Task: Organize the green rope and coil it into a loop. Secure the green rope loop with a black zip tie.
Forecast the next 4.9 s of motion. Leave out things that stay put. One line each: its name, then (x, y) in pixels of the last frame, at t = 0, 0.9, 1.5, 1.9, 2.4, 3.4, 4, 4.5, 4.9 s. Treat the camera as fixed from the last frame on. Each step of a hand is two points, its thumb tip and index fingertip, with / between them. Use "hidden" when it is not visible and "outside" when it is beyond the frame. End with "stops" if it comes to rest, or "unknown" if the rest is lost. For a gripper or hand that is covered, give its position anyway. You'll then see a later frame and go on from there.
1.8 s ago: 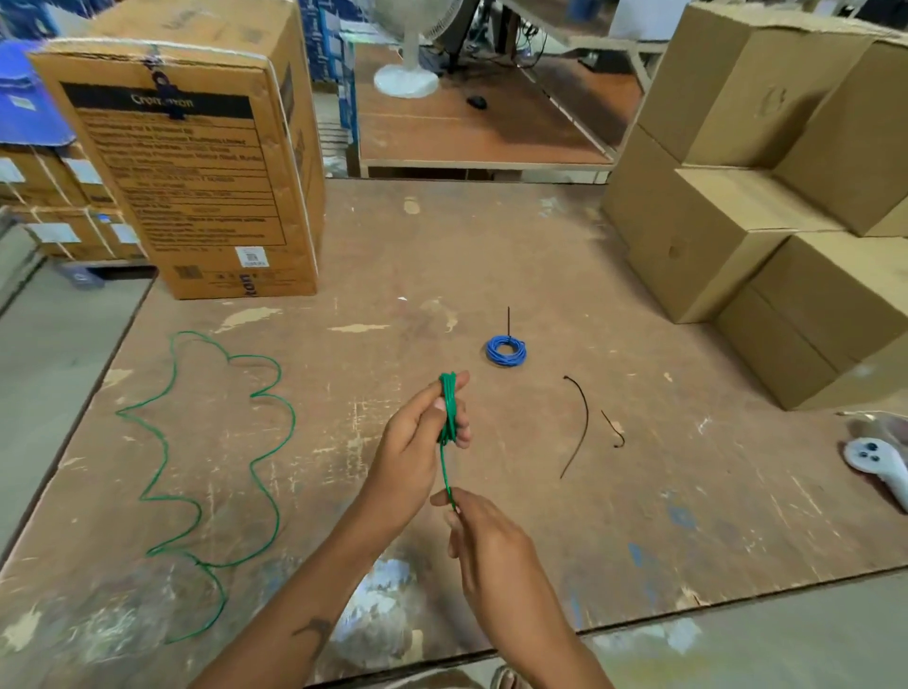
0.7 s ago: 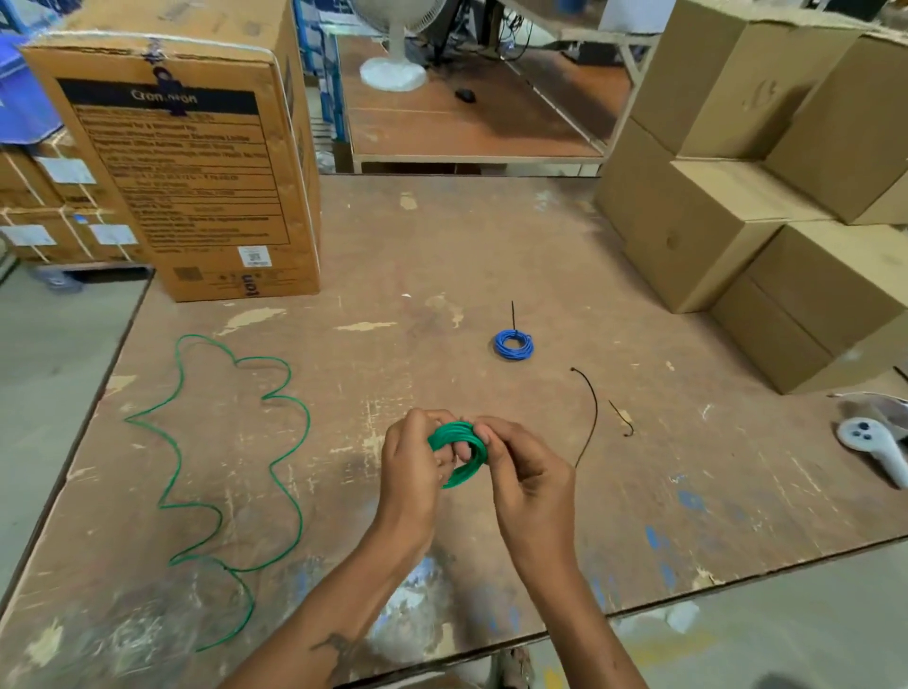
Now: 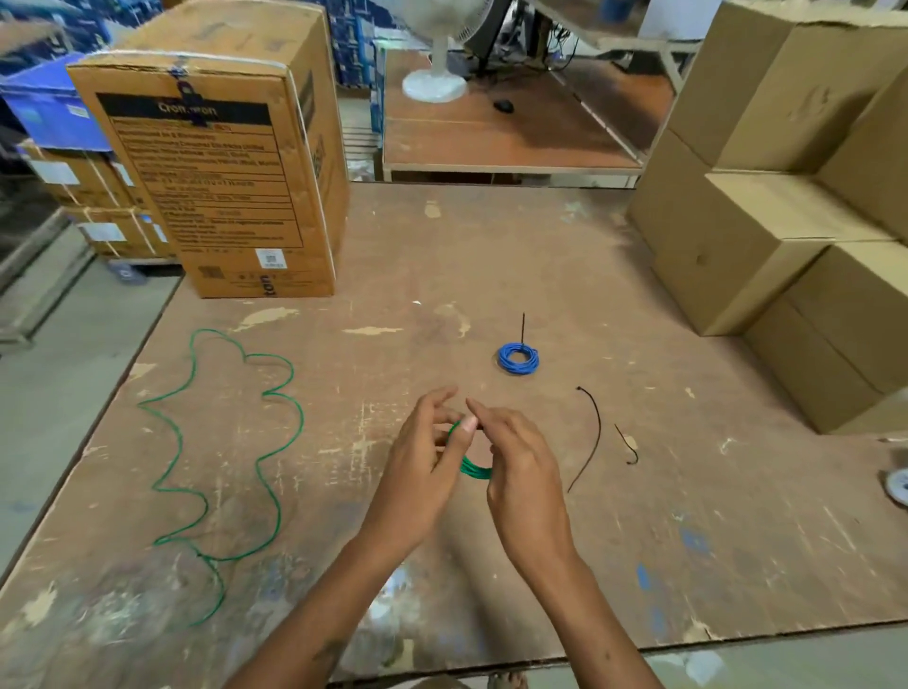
green rope: (472, 457) (595, 464) (627, 454) (612, 442) (624, 441) (571, 447) (536, 456) (535, 450) (512, 456)
short black zip tie: (629, 446) (629, 446) (629, 446) (627, 439) (629, 423) (579, 446) (533, 441) (526, 427) (525, 444)
left hand: (469, 418)/(469, 398) (587, 431)/(599, 459) (608, 427)/(624, 449) (594, 418)/(609, 438) (606, 420)/(618, 443) (552, 423)/(570, 445) (522, 425)/(541, 437) (526, 422)/(525, 446) (523, 433)/(524, 447)
right hand: (499, 450)/(473, 394) (618, 458)/(597, 444) (656, 455)/(645, 445) (641, 448)/(636, 446) (636, 432)/(630, 422) (585, 443)/(575, 437) (559, 438)/(539, 429) (541, 447)/(547, 424) (543, 455)/(535, 449)

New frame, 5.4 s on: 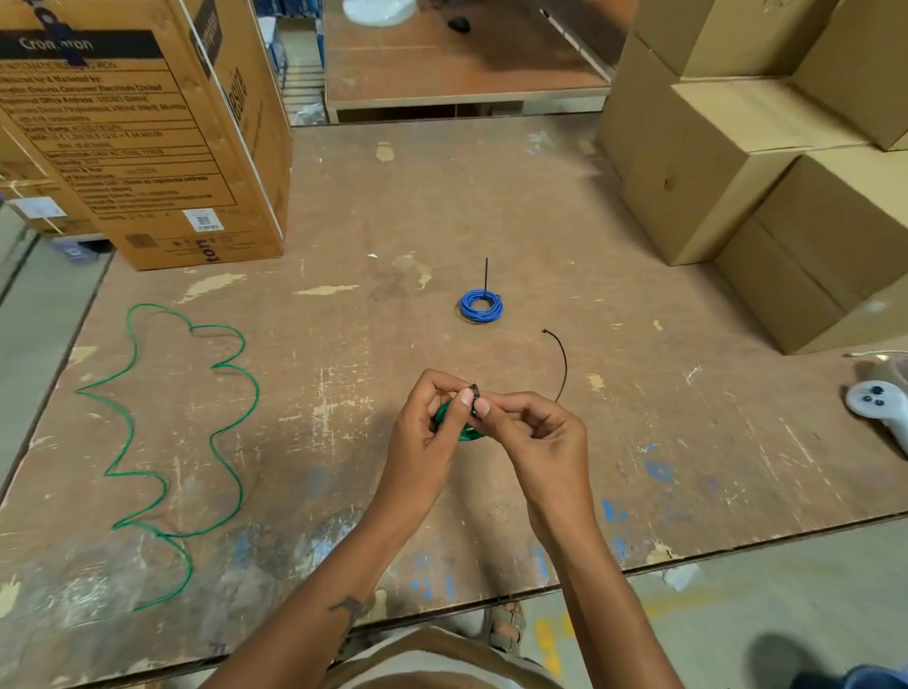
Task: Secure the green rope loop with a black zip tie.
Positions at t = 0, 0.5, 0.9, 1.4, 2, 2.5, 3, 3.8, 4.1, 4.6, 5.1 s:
green rope: (457, 422) (468, 422) (474, 422) (478, 422) (478, 421) (488, 431) (483, 431) (474, 412) (474, 413) (468, 398) (461, 370)
short black zip tie: (474, 395) (484, 395) (489, 395) (492, 395) (496, 393) (497, 400) (488, 392) (479, 364) (485, 365) (472, 342) (470, 328)
left hand: (468, 391)/(469, 398) (478, 392)/(482, 396) (483, 393)/(487, 398) (484, 395)/(488, 401) (490, 398)/(496, 402) (498, 401)/(495, 403) (476, 399)/(476, 413) (475, 372)/(478, 379) (483, 384)/(466, 391) (465, 363)/(467, 369) (438, 356)/(450, 348)
right hand: (485, 406)/(482, 401) (497, 406)/(493, 399) (504, 404)/(499, 398) (505, 408)/(503, 400) (505, 405)/(504, 397) (502, 399)/(498, 397) (491, 375)/(484, 377) (491, 345)/(489, 345) (495, 340)/(494, 339) (473, 360)/(462, 363) (471, 361)/(470, 344)

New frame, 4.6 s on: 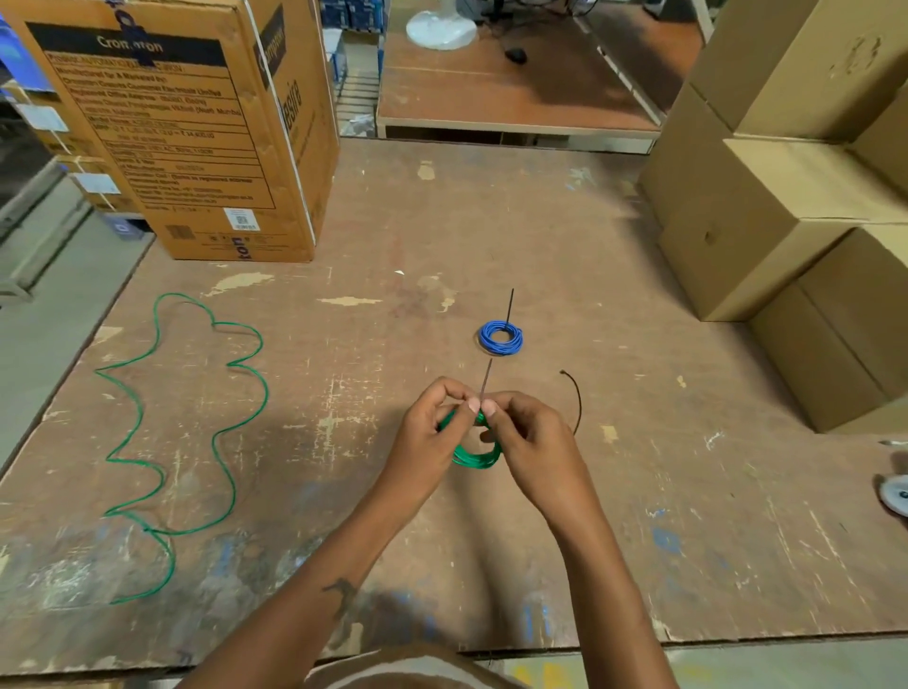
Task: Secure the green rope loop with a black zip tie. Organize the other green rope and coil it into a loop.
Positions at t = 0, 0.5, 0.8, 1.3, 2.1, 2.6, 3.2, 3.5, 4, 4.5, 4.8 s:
green rope: (474, 440) (471, 408) (459, 380) (456, 352) stops
green rope: (182, 422) (182, 422) (182, 422) (182, 422) (182, 422) (175, 419) (158, 430) (135, 463) (123, 490) (188, 537) (235, 547)
short black zip tie: (485, 384) (485, 368) (468, 352) (461, 330) stops
left hand: (475, 404)/(476, 410) (450, 390)/(462, 384) (441, 371)/(446, 364) (439, 350)/(437, 346) (167, 469)/(150, 443) (144, 536)/(123, 516) (139, 520)/(155, 532) (150, 545)/(167, 562) (266, 480)/(274, 493) (366, 457)/(385, 470) (360, 456)/(392, 467)
right hand: (484, 402)/(472, 403) (483, 399)/(484, 381) (468, 379)/(470, 364) (459, 369)/(468, 344) (183, 481)/(174, 459) (160, 566)/(162, 554) (143, 563)/(120, 585) (217, 503)/(204, 522) (264, 509)/(255, 520) (413, 465)/(385, 493) (483, 421)/(456, 417)

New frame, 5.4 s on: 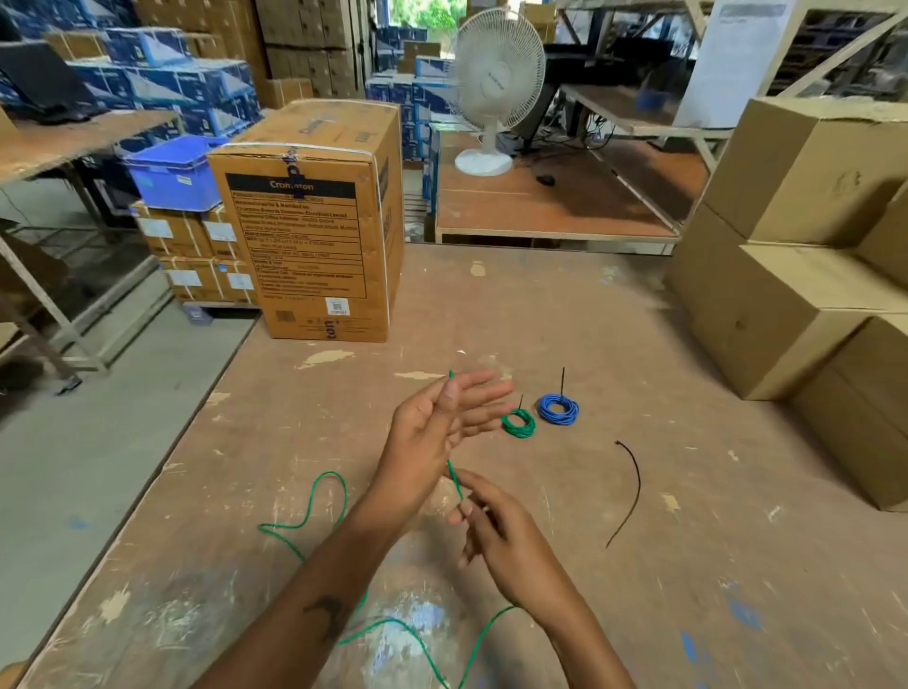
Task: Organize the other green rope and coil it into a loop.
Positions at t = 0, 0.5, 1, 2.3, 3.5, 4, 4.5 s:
green rope: (340, 568) (371, 598) (380, 654) (480, 592) (515, 448) (491, 427) (506, 393)
left hand: (455, 383)/(492, 380) (489, 442)/(515, 445) (499, 414)/(533, 416) (513, 444)/(531, 459) (511, 429)/(538, 435) (494, 407)/(513, 410) (500, 382)/(528, 371)
right hand: (471, 500)/(444, 471) (533, 463)/(508, 478) (500, 488)/(478, 493) (567, 436)/(541, 448) (524, 427)/(514, 435) (508, 474)/(485, 483) (494, 464)/(471, 472)

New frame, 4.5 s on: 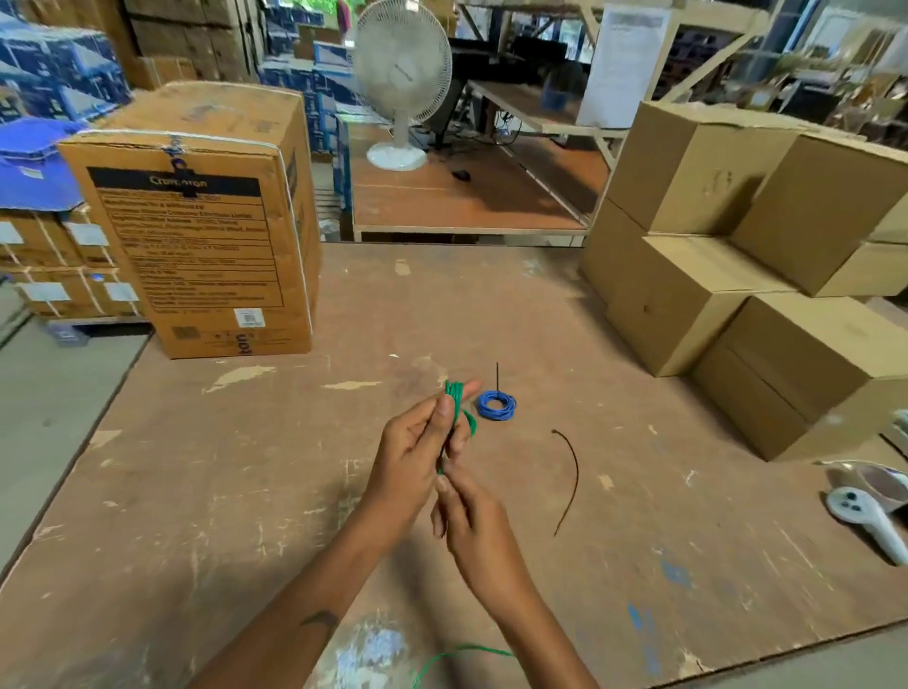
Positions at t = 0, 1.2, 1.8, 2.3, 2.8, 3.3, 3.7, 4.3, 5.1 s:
green rope: (453, 402) (459, 411) (459, 430) (451, 432) (443, 415) (454, 436) (462, 476) (471, 468) (544, 458)
left hand: (447, 393)/(474, 378) (466, 415)/(486, 405) (448, 425)/(488, 413) (444, 435)/(458, 451) (435, 406)/(473, 387) (449, 436)/(470, 449) (442, 469)/(437, 501) (468, 456)/(476, 429) (532, 422)/(519, 431)
right hand: (446, 478)/(423, 490) (460, 525)/(431, 539) (442, 475)/(432, 500) (490, 445)/(467, 458) (442, 462)/(421, 480) (454, 466)/(462, 464) (436, 493)/(443, 452) (490, 449)/(487, 435) (558, 437)/(553, 430)

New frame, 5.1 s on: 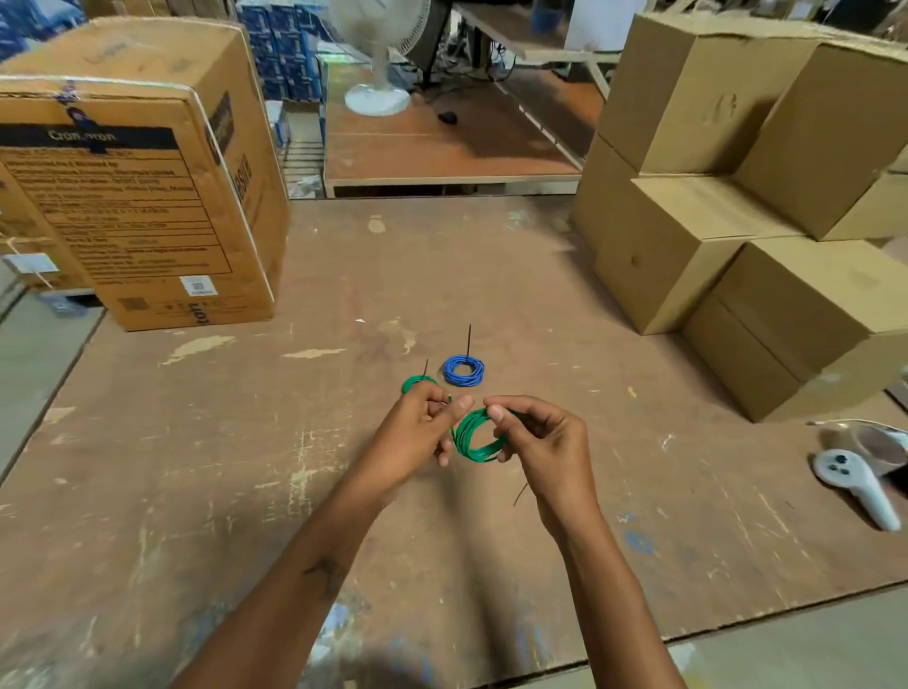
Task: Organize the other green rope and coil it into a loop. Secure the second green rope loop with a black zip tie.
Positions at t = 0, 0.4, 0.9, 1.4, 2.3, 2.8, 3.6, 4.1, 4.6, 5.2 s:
green rope: (480, 435) (476, 435) (475, 441) (483, 453) (530, 441) (545, 423) (517, 418) (519, 402) (508, 410) (495, 432)
long black zip tie: (521, 493) (521, 493) (521, 493) (521, 493) (521, 493) (521, 493) (540, 396) (570, 472) (563, 471) (551, 492)
left hand: (467, 396)/(456, 405) (459, 399)/(463, 382) (464, 412)/(462, 406) (472, 438)/(481, 408) (525, 398)/(540, 416) (525, 398)/(541, 418) (498, 400)/(508, 415) (496, 388)/(503, 407) (494, 399)/(489, 408) (479, 416)/(476, 421)
right hand: (495, 411)/(489, 404) (482, 412)/(478, 406) (480, 417)/(477, 406) (492, 424)/(491, 422) (541, 424)/(536, 413) (545, 413)/(540, 400) (541, 406)/(543, 409) (517, 422)/(527, 420) (509, 421)/(529, 413) (501, 434)/(503, 412)

